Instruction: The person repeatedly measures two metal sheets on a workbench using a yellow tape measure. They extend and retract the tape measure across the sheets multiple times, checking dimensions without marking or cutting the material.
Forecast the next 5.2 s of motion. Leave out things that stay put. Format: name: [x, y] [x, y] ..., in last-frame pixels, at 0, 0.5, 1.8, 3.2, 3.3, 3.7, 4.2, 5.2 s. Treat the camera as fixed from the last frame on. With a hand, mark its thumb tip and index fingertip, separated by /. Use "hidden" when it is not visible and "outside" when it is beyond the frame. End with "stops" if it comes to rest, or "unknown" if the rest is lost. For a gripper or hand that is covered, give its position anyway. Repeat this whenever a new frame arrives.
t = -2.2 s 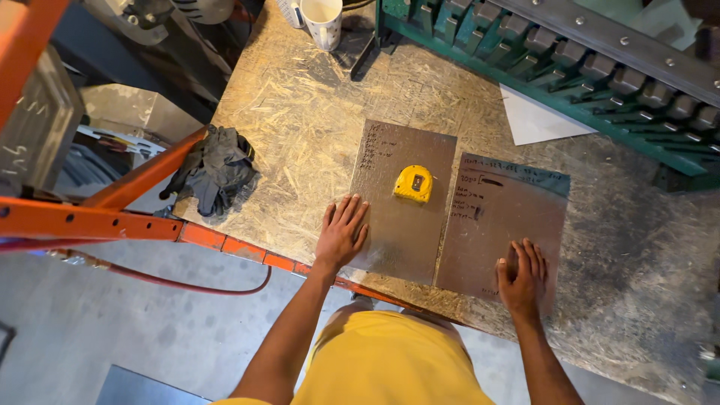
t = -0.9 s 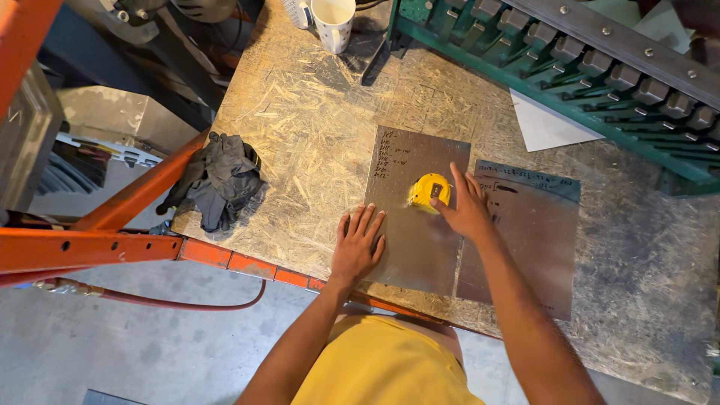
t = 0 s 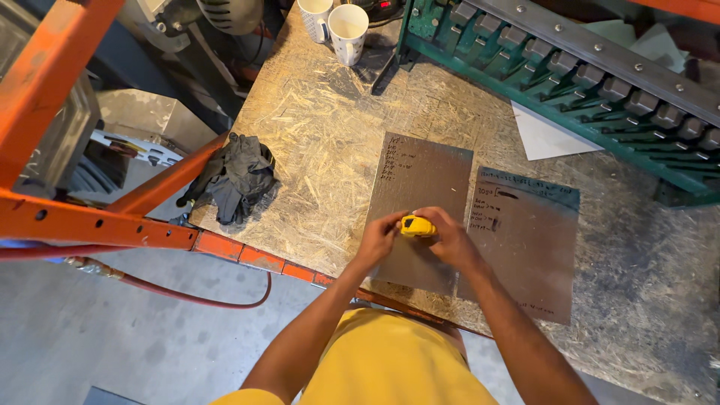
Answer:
yellow tape measure: [419, 226] [414, 214] [588, 242] [611, 241] [584, 230] [474, 214] [490, 247] [693, 306]
left hand: [400, 224]/[409, 211] [392, 225]/[397, 213] [373, 192]/[376, 186] [381, 192]/[381, 189] [379, 192]/[380, 189] [427, 207]/[427, 201] [468, 252]/[470, 245] [473, 246]/[474, 240]
right hand: [419, 242]/[416, 215] [422, 231]/[411, 203] [580, 259]/[593, 233] [607, 259]/[614, 229] [583, 248]/[592, 217] [481, 236]/[486, 208] [501, 268]/[501, 241] [683, 320]/[695, 289]

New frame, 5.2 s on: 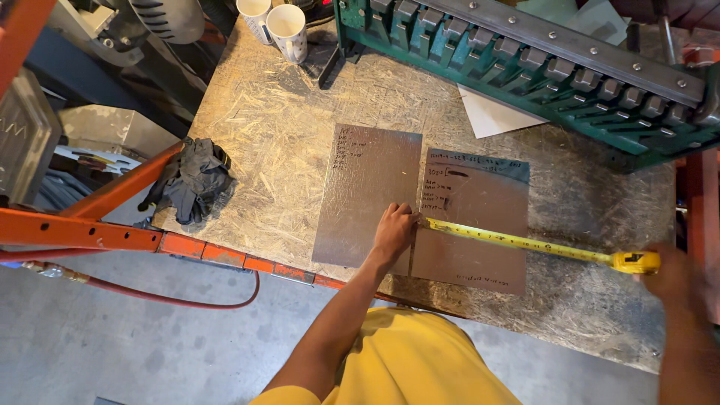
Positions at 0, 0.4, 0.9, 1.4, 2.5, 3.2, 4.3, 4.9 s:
yellow tape measure: [637, 262] [634, 262] [578, 241] [443, 223] [610, 196] [635, 210] [404, 206] [399, 208]
left hand: [419, 222]/[420, 216] [419, 221]/[422, 215] [418, 222]/[420, 219] [422, 229]/[423, 223] [425, 173]/[425, 169] [426, 173]/[425, 168] [387, 219]/[388, 215] [379, 215]/[380, 214]
right hand: [634, 278]/[644, 247] [644, 279]/[639, 248] [582, 260]/[584, 230] [452, 240]/[448, 213] [613, 210]/[621, 184] [641, 225]/[645, 195] [405, 215]/[419, 190] [421, 215]/[427, 197]

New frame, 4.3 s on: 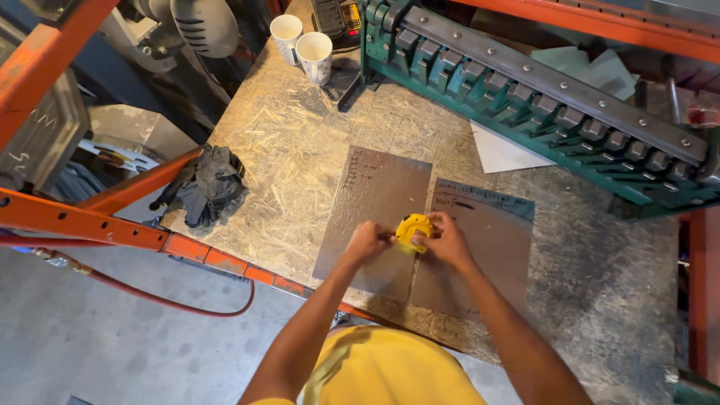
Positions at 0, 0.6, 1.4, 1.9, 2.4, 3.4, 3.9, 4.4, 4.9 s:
yellow tape measure: [414, 231] [408, 233] [408, 233] [408, 233] [408, 233] [402, 232] [398, 242] [390, 255] [408, 245]
left hand: [396, 242]/[397, 238] [389, 237]/[390, 236] [370, 235]/[368, 214] [370, 235]/[368, 213] [369, 234]/[366, 212] [368, 236]/[366, 214] [368, 239]/[371, 224] [383, 265]/[383, 243] [333, 237]/[335, 226]
right hand: [415, 240]/[430, 217] [430, 241]/[438, 225] [478, 264]/[495, 248] [479, 264]/[494, 248] [486, 265]/[494, 249] [396, 237]/[399, 210] [394, 263]/[393, 231] [385, 270]/[380, 244] [402, 258]/[394, 233]

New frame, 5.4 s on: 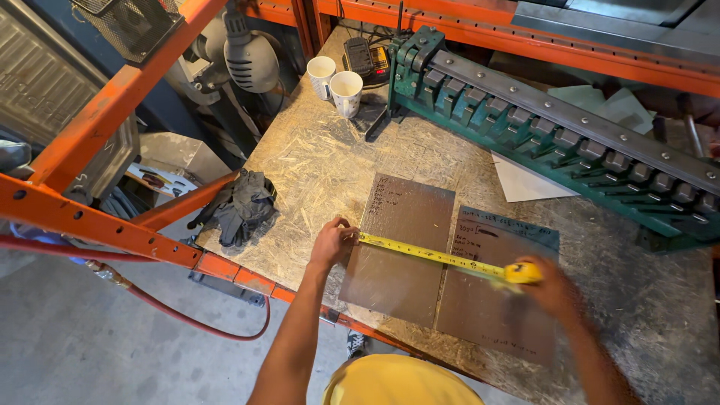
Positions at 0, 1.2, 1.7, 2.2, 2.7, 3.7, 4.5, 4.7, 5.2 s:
yellow tape measure: [523, 273] [612, 307] [512, 267] [469, 263] [522, 273] [615, 308] [495, 284] [479, 295] [467, 315]
left hand: [355, 241]/[358, 234] [357, 240]/[359, 230] [418, 251]/[421, 243] [443, 265]/[446, 260] [445, 264]/[448, 255] [447, 260]/[450, 251] [465, 284]/[468, 275] [454, 296]/[455, 289] [441, 316]/[441, 308]
right hand: [522, 290]/[517, 262] [599, 321]/[617, 297] [502, 285]/[517, 257] [464, 280]/[473, 253] [520, 290]/[524, 266] [610, 323]/[624, 299] [493, 302]/[498, 276] [475, 312]/[481, 284] [463, 330]/[467, 302]

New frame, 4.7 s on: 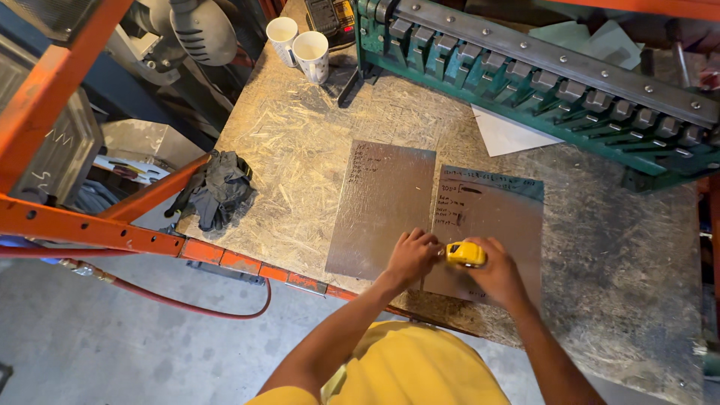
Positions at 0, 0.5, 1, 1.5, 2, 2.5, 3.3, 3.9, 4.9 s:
yellow tape measure: [466, 254] [455, 275] [590, 298] [610, 302] [469, 271] [422, 228] [415, 216] stops
left hand: [441, 257]/[442, 250] [430, 278]/[430, 270] [432, 278]/[435, 266] [430, 279]/[435, 265] [439, 275]/[440, 266] [405, 235]/[407, 231] [369, 230]/[371, 217] [371, 228]/[363, 232] [371, 230]/[363, 232]
right hand: [461, 271]/[466, 243] [451, 290]/[453, 262] [588, 313]/[592, 289] [608, 317]/[618, 290] [467, 287]/[471, 261] [418, 236]/[439, 216] [488, 248]/[495, 248] [489, 248]/[495, 249] [411, 216]/[426, 186]

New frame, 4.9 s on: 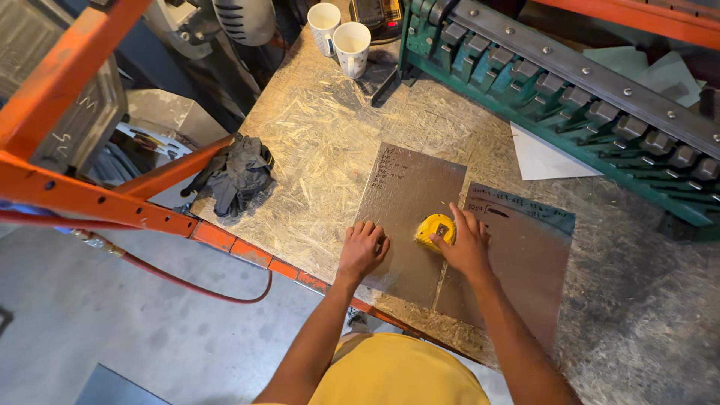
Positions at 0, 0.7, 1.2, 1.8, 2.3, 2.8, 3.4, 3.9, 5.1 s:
yellow tape measure: [435, 232] [428, 241] [418, 243] [427, 233] [523, 237] [626, 274] [621, 272] [614, 270] [495, 302]
left hand: [388, 241]/[379, 242] [391, 239]/[383, 240] [404, 246]/[408, 230] [386, 237]/[385, 231] [362, 191]/[363, 191] [356, 182]/[357, 191] [366, 181]/[361, 186] [363, 184]/[364, 188] [439, 292]/[435, 286]
right hand: [432, 234]/[452, 205] [421, 258]/[429, 222] [413, 260]/[414, 232] [423, 249]/[422, 218] [515, 251]/[531, 221] [622, 287]/[640, 262] [615, 285]/[637, 262] [611, 284]/[625, 258] [496, 319]/[499, 291]

